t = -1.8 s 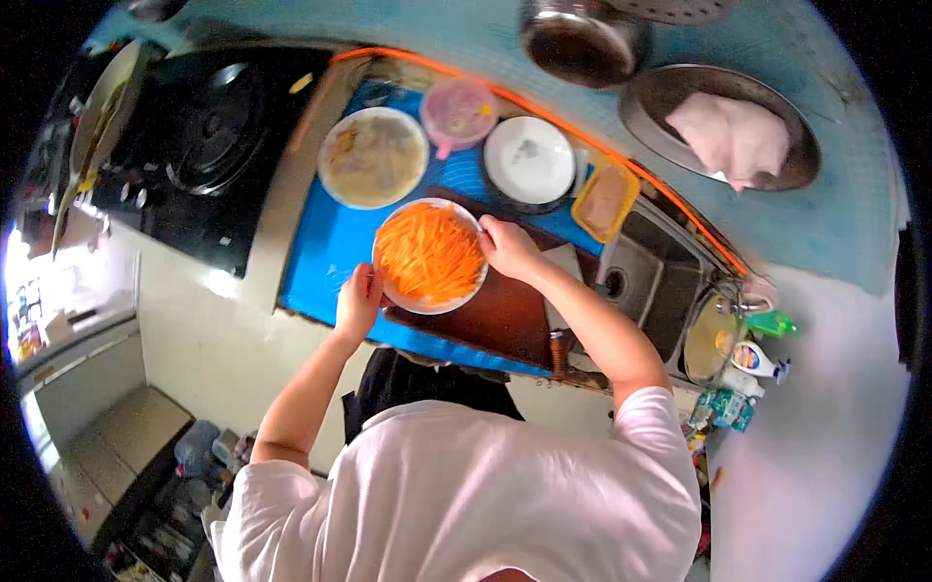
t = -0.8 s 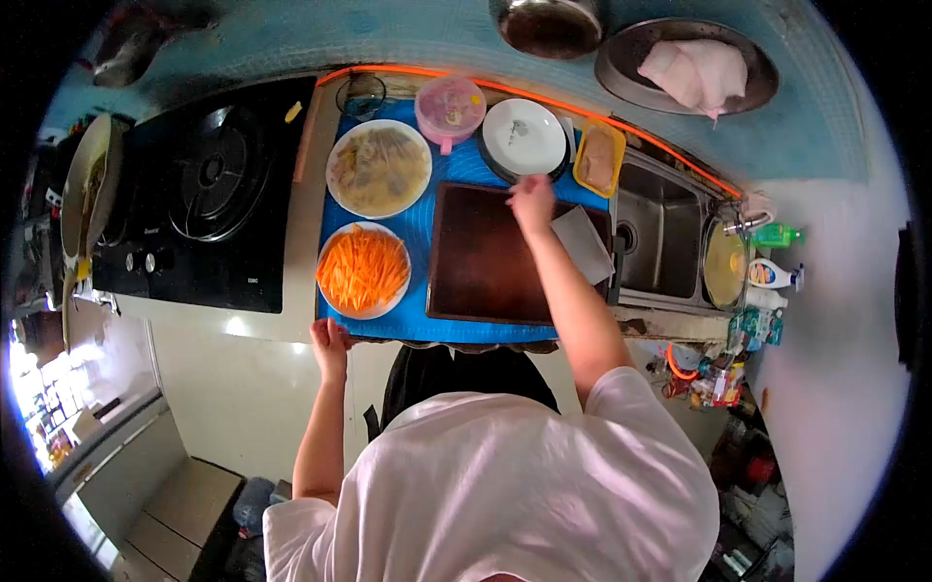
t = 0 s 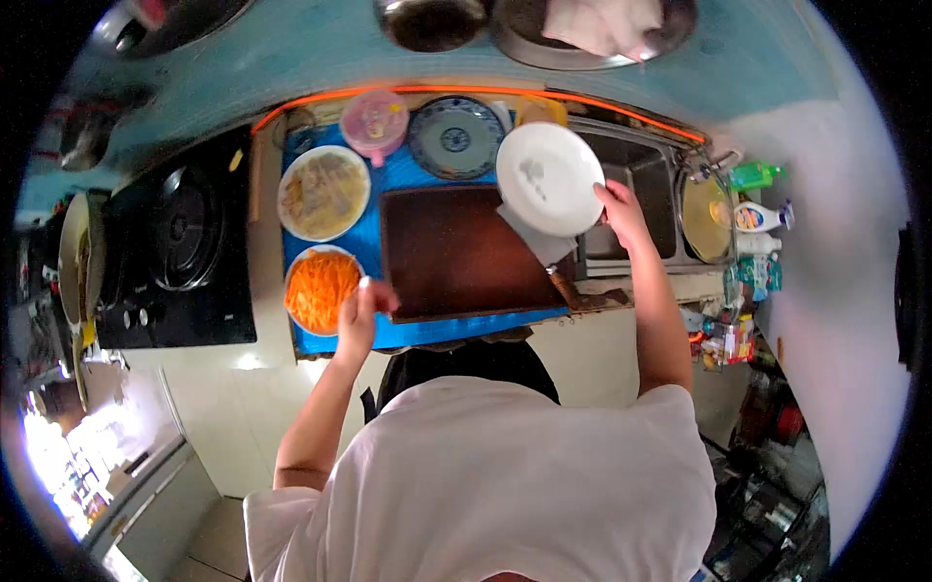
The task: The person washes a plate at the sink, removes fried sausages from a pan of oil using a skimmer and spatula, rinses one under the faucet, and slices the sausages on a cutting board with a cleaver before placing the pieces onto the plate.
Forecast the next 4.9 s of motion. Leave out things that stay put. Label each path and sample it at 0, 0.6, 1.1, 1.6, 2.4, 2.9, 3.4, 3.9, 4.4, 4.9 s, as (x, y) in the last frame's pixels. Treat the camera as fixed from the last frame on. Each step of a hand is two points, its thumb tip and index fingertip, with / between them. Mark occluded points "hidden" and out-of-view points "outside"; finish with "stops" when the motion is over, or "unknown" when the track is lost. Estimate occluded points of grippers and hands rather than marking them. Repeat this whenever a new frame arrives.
white plate with gray print: (549, 179) (633, 228) (663, 197) (662, 197) (645, 189) (640, 199) (653, 205) (655, 209) (667, 198) (662, 194)
left hand: (373, 283)/(390, 297) (622, 239)/(610, 231) (650, 209)/(640, 207) (649, 206)/(637, 205) (630, 193)/(622, 196) (615, 208)/(609, 208) (627, 209)/(616, 211) (640, 195)/(623, 175) (649, 235)/(640, 210) (664, 221)/(663, 201)
right hand: (595, 186)/(588, 188) (702, 215)/(703, 207) (694, 176)/(702, 163) (687, 176)/(697, 162) (647, 218)/(637, 203) (638, 213)/(631, 196) (662, 218)/(661, 200) (667, 211)/(655, 209) (681, 201)/(666, 198) (671, 204)/(656, 203)

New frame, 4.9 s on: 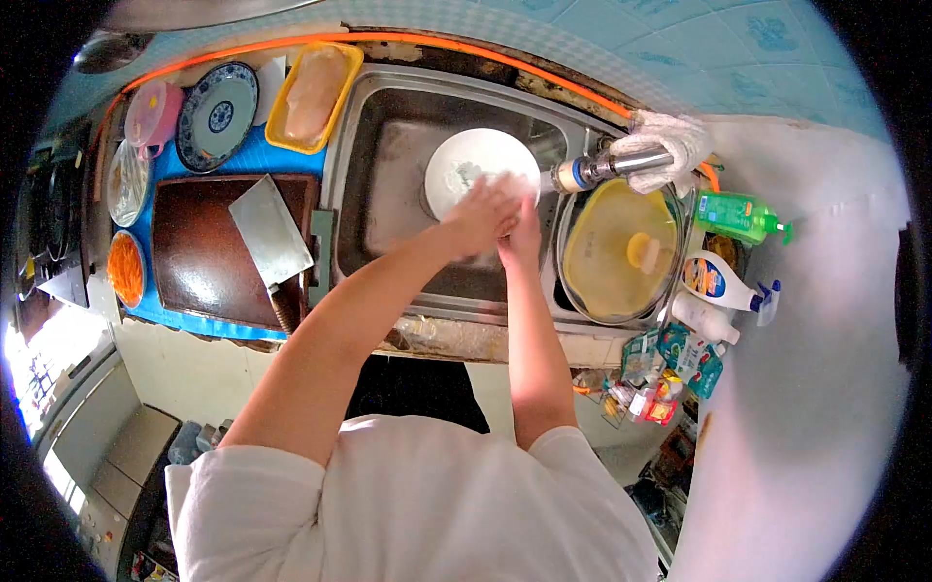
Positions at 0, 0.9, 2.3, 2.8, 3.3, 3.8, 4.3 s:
white plate with gray print: (482, 179) (471, 180) (431, 279) (414, 299) (470, 268) (304, 150) (218, 118)
left hand: (508, 222)/(521, 188) (448, 208)/(440, 189) (390, 283)/(401, 261) (363, 290)/(383, 268) (289, 294)/(292, 259) (179, 194)/(177, 186) (189, 190)/(186, 181)
right hand: (533, 196)/(512, 188) (496, 199)/(491, 191) (490, 267)/(483, 232) (486, 304)/(486, 275) (492, 317)/(515, 299) (315, 200)/(345, 187) (224, 146)/(232, 144)

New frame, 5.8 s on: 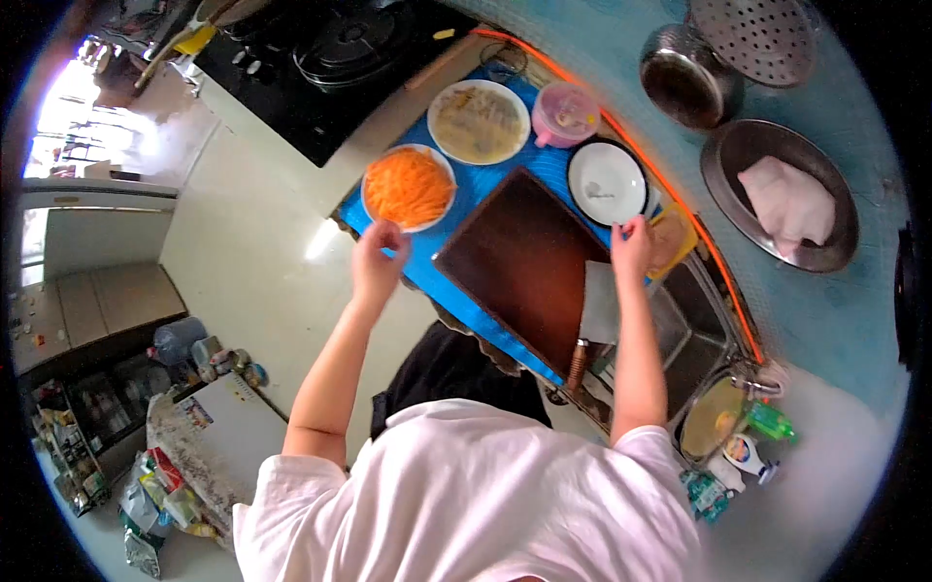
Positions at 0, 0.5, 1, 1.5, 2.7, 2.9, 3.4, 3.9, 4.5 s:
small steel saucepan: hidden outside outside outside outside outside outside outside (232, 117)
left hand: (407, 241)/(398, 242) (499, 269)/(517, 248) (483, 269)/(503, 229) (150, 214)/(148, 203) (125, 189)/(126, 187) (121, 169)/(123, 166) (131, 150)/(133, 146) (129, 143)/(132, 141) (147, 95)/(151, 90)
right hand: (617, 219)/(627, 230) (577, 311)/(592, 300) (649, 322)/(653, 318) outside unknown

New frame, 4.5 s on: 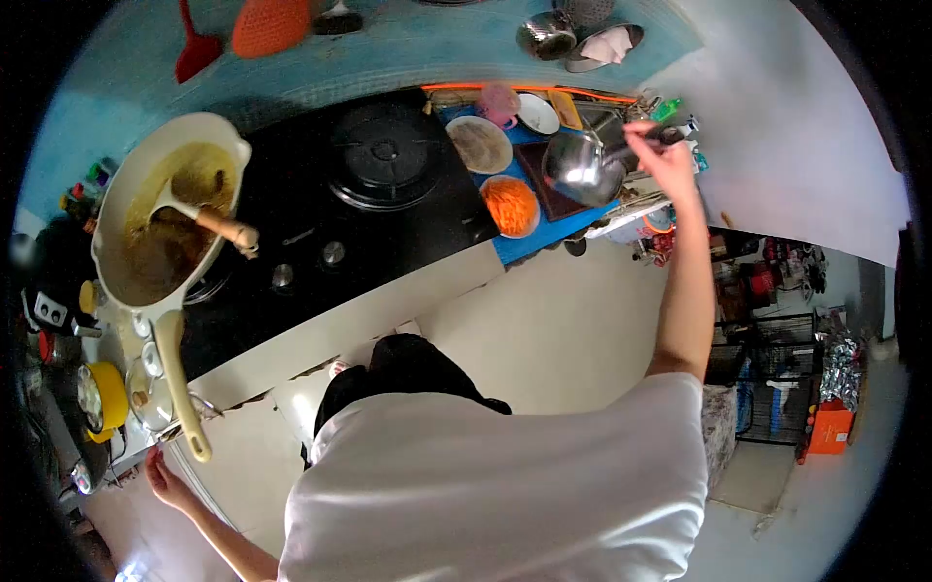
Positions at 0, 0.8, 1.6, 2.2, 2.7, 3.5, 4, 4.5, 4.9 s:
small steel saucepan: (582, 167) (498, 142) (461, 146) (462, 146) (464, 137) (450, 134) (437, 131) stops
orange plastic skimmer: (272, 23) (272, 23) (272, 23) (272, 23) (272, 23) (259, 22) (279, 28) (130, 159) (116, 214)
left hand: (157, 458)/(153, 449) (257, 481)/(249, 474) (281, 481)/(275, 475) (284, 488)/(278, 483) (276, 492)/(271, 487) (206, 508)/(203, 505) (182, 486)/(181, 482) (87, 293)/(127, 260) (95, 316)/(112, 307)
right hand: (631, 139)/(630, 133) (569, 173)/(561, 171) (532, 156)/(523, 162) (541, 176)/(545, 173) (520, 164)/(521, 153) outside outside (159, 244)/(122, 239) (237, 225)/(199, 231)

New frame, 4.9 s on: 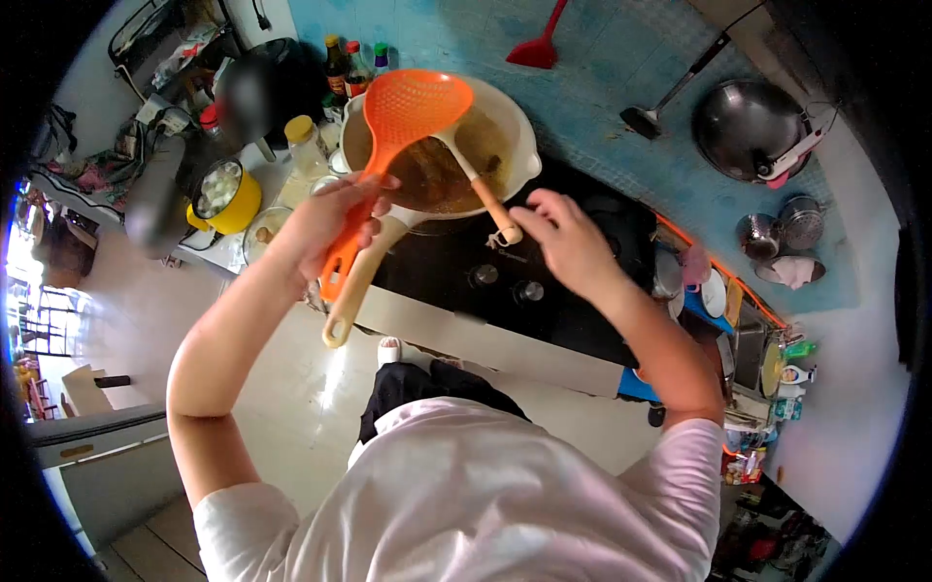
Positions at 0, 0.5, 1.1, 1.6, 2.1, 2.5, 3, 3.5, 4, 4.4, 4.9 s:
orange plastic skimmer: (412, 111) (340, 104) (355, 112) (359, 109) (365, 143) (384, 147) (387, 158) (392, 150) (391, 159) stops
cream slotted spatula with wooden handle: (465, 166) (472, 119) (505, 134) (498, 149) (501, 151) (480, 152) (442, 138) (476, 103) (444, 136) (440, 148) (423, 152)
dark fried sausage: (423, 157) (423, 157) (423, 157) (423, 152) (408, 144) (427, 120) (412, 125) (397, 130) (393, 130) (393, 137) (385, 135)
left hand: (374, 176)/(394, 186) (264, 161)/(283, 162) (277, 160)/(297, 162) (295, 163)/(306, 149) (322, 157)/(312, 163) (339, 160)/(342, 167) (348, 174)/(354, 183) (352, 166)/(350, 173) (342, 173)/(351, 180) (337, 177)/(339, 180) (332, 185)/(340, 186)
right hand: (538, 236)/(512, 213) (499, 157)/(498, 134) (569, 142)/(569, 135) (575, 125)/(571, 126) (587, 122)/(584, 123) (567, 131)/(558, 131) (468, 177)/(462, 150) (506, 119)/(506, 109) (469, 181)/(470, 158) (505, 178)/(510, 161) (465, 215)/(470, 196)

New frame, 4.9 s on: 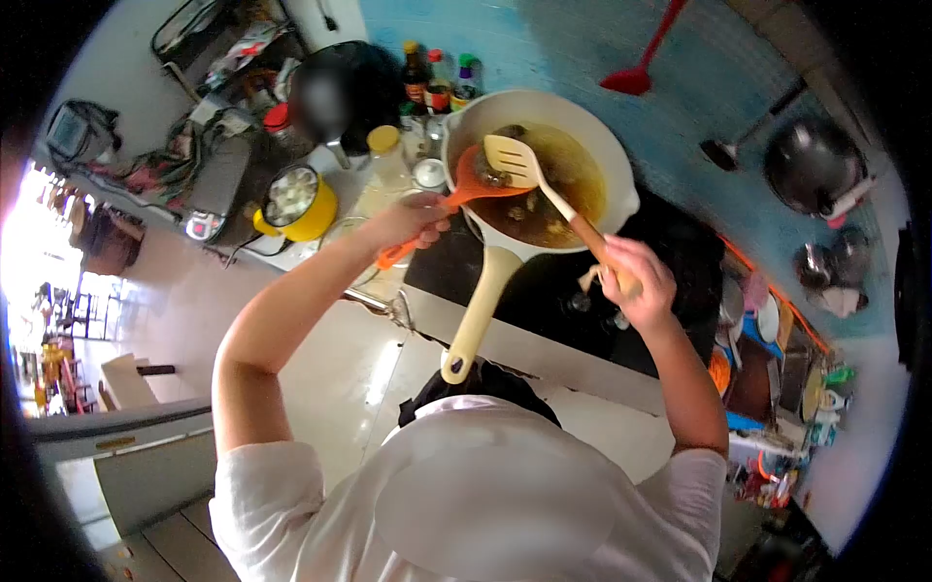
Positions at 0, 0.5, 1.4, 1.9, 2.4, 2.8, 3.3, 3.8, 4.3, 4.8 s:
orange plastic skimmer: (486, 173) (486, 175) (476, 168) (503, 159) (503, 126) (502, 118) (492, 108) (492, 112) (490, 119) (488, 119)
cream slotted spatula with wooden handle: (539, 180) (568, 135) (566, 139) (632, 155) (594, 180) (558, 186) (558, 203) (583, 204) (610, 194) (625, 153)
dark fried sausage: (492, 154) (493, 155) (507, 162) (521, 153) (518, 115) (518, 109) (510, 100) (515, 105) (512, 109) (507, 109)
dark fried sausage: hidden hidden hidden hidden (548, 188) (521, 187) (513, 197) (563, 172) (551, 174) (540, 177)
left hand: (447, 210)/(453, 211) (447, 208)/(453, 208) (438, 203)/(446, 200) (427, 213)/(443, 211) (426, 172)/(441, 171) (428, 162)/(440, 162) (421, 153)/(434, 152) (425, 161)/(438, 159) (422, 166)/(436, 163) (419, 169)/(433, 164)
right hand: (603, 266)/(612, 249) (634, 192)/(635, 174) (671, 183)/(664, 169) (722, 197)/(719, 191) (692, 187)/(681, 184) (662, 200)/(649, 196) (682, 222)/(666, 219) (711, 236)/(697, 231) (716, 224)/(704, 222) (709, 192)/(704, 184)

